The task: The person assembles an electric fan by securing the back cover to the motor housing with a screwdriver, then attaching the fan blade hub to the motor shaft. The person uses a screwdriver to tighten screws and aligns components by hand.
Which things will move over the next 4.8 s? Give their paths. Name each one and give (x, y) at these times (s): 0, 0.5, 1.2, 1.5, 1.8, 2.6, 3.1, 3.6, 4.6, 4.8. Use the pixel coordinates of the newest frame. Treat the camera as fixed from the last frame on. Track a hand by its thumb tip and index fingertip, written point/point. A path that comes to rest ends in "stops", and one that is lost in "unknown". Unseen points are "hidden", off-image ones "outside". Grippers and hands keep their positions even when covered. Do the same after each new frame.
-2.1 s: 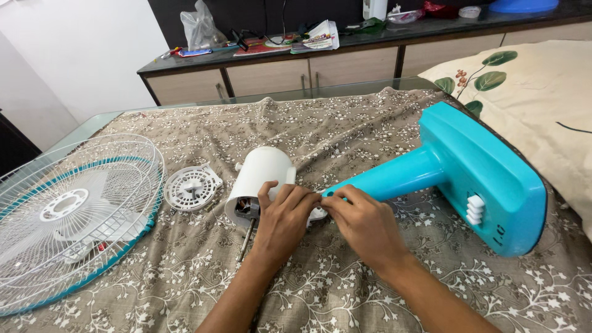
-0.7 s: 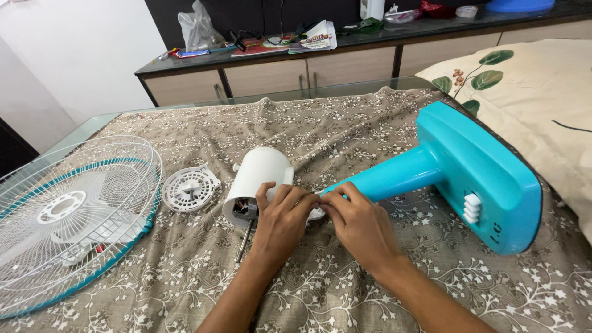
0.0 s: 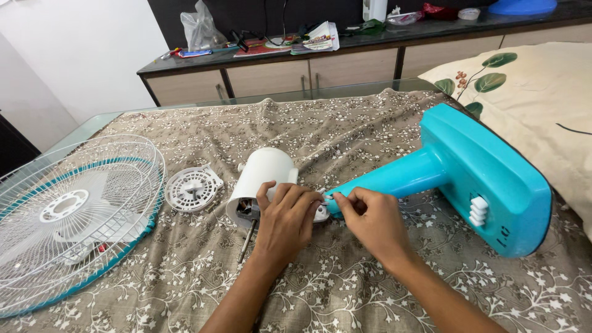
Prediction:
right hand: (335, 199)/(348, 211) (335, 209)/(338, 198) (331, 206)/(327, 197) (324, 215)/(320, 205) (322, 210)/(321, 207) (325, 206)/(327, 199) (322, 214)/(322, 212) (324, 216)/(327, 206) stops

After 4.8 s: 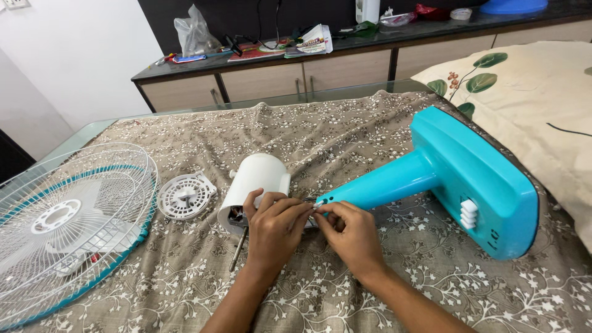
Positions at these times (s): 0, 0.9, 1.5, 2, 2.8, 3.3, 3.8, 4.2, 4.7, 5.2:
right hand: (316, 218)/(319, 211) (318, 213)/(321, 207) (318, 213)/(321, 206) (320, 212)/(315, 196) (322, 213)/(323, 207) (323, 213)/(322, 209) (323, 213)/(319, 204) (322, 215)/(321, 209) (320, 211)/(320, 216) (321, 219)/(321, 208)

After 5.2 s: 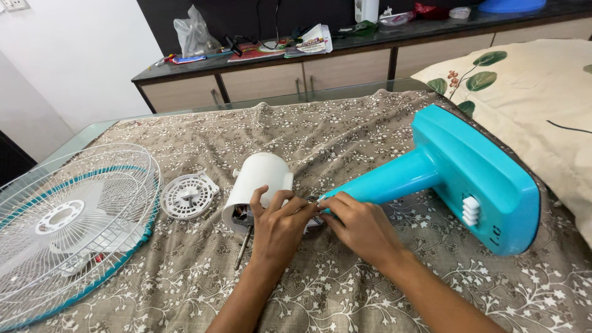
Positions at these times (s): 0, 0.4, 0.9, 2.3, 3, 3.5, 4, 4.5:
right hand: (323, 216)/(323, 205) (325, 204)/(328, 202) (326, 213)/(328, 206) (331, 209)/(328, 200) (323, 208)/(326, 205) (327, 213)/(324, 204) stops

